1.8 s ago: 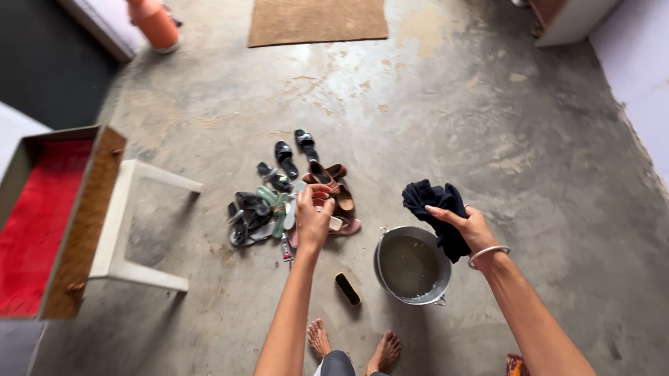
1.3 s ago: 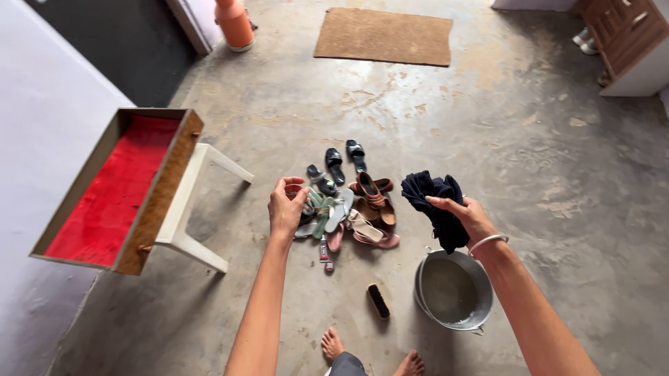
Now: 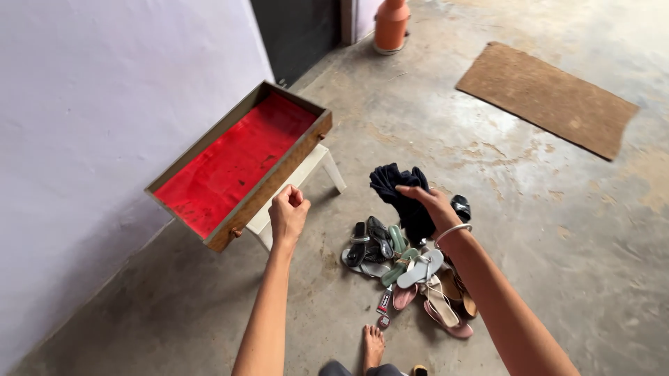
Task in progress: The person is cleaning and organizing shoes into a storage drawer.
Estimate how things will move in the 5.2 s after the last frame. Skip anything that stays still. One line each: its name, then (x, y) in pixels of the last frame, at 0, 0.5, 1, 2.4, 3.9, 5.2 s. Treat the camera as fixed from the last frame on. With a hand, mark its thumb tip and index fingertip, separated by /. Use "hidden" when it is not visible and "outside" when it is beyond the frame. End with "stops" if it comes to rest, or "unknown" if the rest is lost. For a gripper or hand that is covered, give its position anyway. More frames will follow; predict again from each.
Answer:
dark navy cloth: (402, 198) (341, 185) (306, 200) (288, 189) stops
left hand: (307, 201)/(300, 204) (276, 195)/(274, 188) (272, 192)/(273, 186) (290, 198)/(287, 194) (376, 153)/(376, 148) (430, 175)/(431, 174)
right hand: (405, 189)/(396, 193) (342, 164)/(336, 164) (306, 184)/(305, 186) (332, 202)/(335, 204) (440, 168)/(444, 166) (470, 182)/(470, 180)

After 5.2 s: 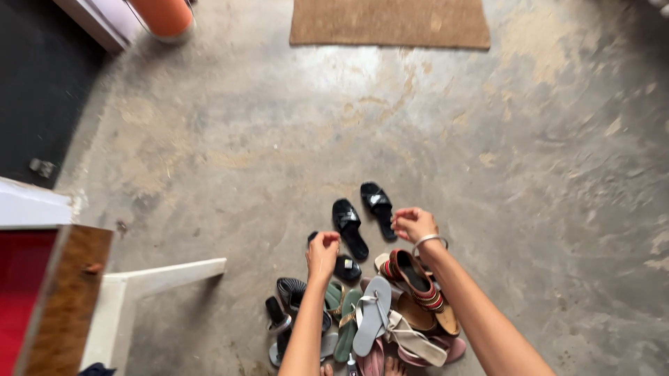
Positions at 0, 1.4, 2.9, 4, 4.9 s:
black cross-strap slide sandal: (350, 228) (342, 224) (309, 239) (200, 360) outside
black cross-strap slide sandal: (378, 210) (373, 209) (370, 214) (328, 274) outside
left hand: (336, 241)/(336, 236) (335, 227)/(326, 228) (296, 244)/(286, 231) (179, 371)/(167, 345) outside
right hand: (398, 220)/(396, 215) (375, 224)/(390, 217) (383, 237)/(387, 220) (360, 305)/(359, 274) outside

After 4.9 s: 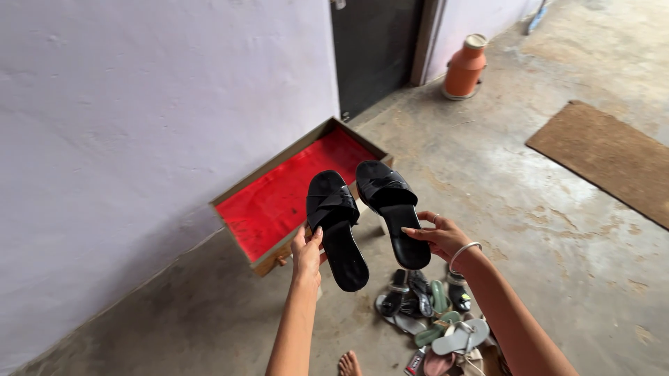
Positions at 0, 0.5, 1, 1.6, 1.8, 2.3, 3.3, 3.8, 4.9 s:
black cross-strap slide sandal: (337, 227) (289, 227) (267, 216) (241, 197) (241, 202) (238, 218) (242, 234) (244, 238) (241, 241)
black cross-strap slide sandal: (393, 212) (329, 207) (298, 191) (258, 162) (256, 168) (252, 187) (263, 215) (259, 218) (259, 223)
left hand: (320, 228)/(315, 217) (268, 227)/(263, 218) (242, 213)/(236, 208) (222, 192)/(214, 191) (221, 196)/(213, 195) (220, 213)/(213, 213) (233, 233)/(217, 228) (236, 235)/(231, 219) (230, 239)/(224, 222)
right hand: (409, 230)/(409, 219) (345, 221)/(348, 211) (309, 202)/(314, 194) (267, 166)/(268, 161) (264, 171)/(267, 167) (258, 190)/(261, 185) (269, 222)/(273, 216) (264, 218)/(259, 197) (268, 215)/(264, 209)

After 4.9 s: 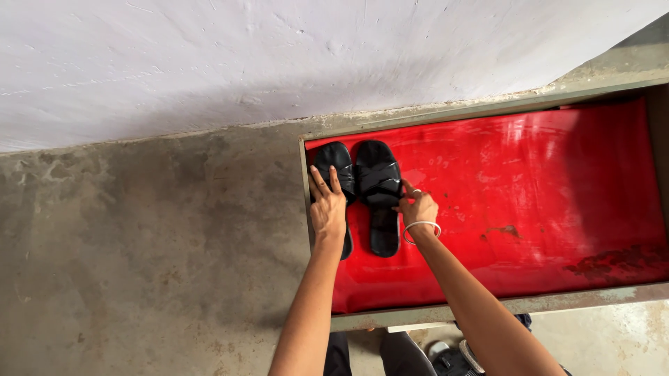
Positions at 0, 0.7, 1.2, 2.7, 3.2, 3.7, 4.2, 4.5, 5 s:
left hand: (324, 199)/(330, 166) (325, 199)/(335, 166) (336, 192)/(336, 168) (497, 303)/(527, 256) outside outside outside outside outside
right hand: (405, 202)/(403, 181) (405, 193)/(397, 165) (426, 190)/(419, 169) outside outside outside unknown

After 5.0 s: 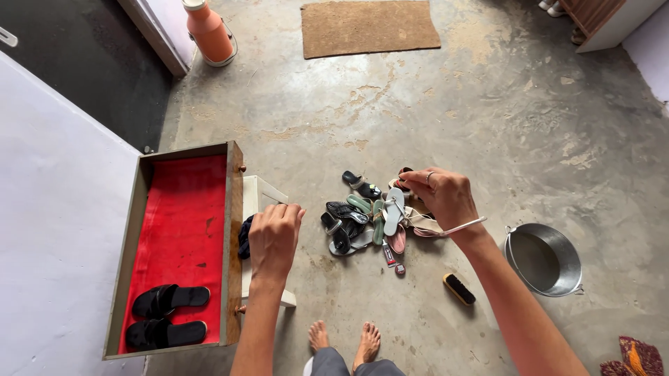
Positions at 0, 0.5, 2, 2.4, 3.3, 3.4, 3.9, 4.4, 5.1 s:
dark navy cloth: (245, 237) (245, 237) (245, 237) (245, 237) (245, 237) (245, 237) (245, 237) (250, 246) (270, 215)
black sandal with silver strap: (336, 233) (336, 233) (336, 233) (340, 241) (342, 218) (342, 213) (315, 209) (301, 222) (312, 233)
left hand: (303, 212)/(296, 212) (284, 216)/(284, 206) (334, 238)/(333, 228) (341, 243)/(336, 237) (334, 211)/(332, 214) (331, 208)/(328, 211) (271, 219)/(275, 223) (259, 245)/(251, 238) (256, 215)/(260, 200)
right hand: (407, 183)/(403, 172) (369, 199)/(368, 189) (360, 232)/(362, 229) (363, 237)/(364, 233) (365, 205)/(384, 202) (362, 203)/(381, 204) (317, 206)/(321, 201) (302, 211)/(302, 211) (313, 212)/(307, 212)

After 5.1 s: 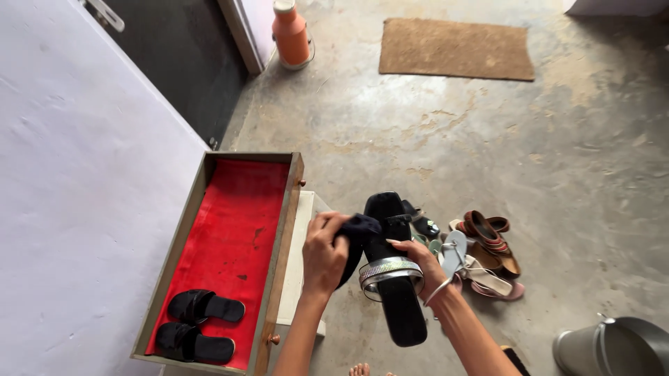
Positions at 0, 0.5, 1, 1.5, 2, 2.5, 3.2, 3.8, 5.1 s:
dark navy cloth: (353, 238) (429, 233) (356, 197) (371, 193) (385, 192) (408, 204) (431, 159) (428, 149) (482, 184)
black sandal with silver strap: (394, 269) (426, 257) (493, 236) (508, 219) (492, 222) (460, 241) (460, 253) (489, 230) (512, 154)
left hand: (336, 234)/(343, 216) (469, 263)/(468, 218) (388, 191)/(382, 169) (393, 175)/(404, 163) (414, 177)/(424, 168) (418, 186)/(427, 172) (462, 156)/(475, 137) (436, 125)/(444, 110) (465, 177)/(463, 152)
right hand: (398, 242)/(388, 239) (468, 211)/(446, 226) (541, 187)/(473, 186) (544, 171)/(487, 176) (499, 181)/(469, 182) (461, 220)/(452, 207) (453, 228)/(438, 211) (480, 213)/(450, 189) (527, 121)/(493, 114)

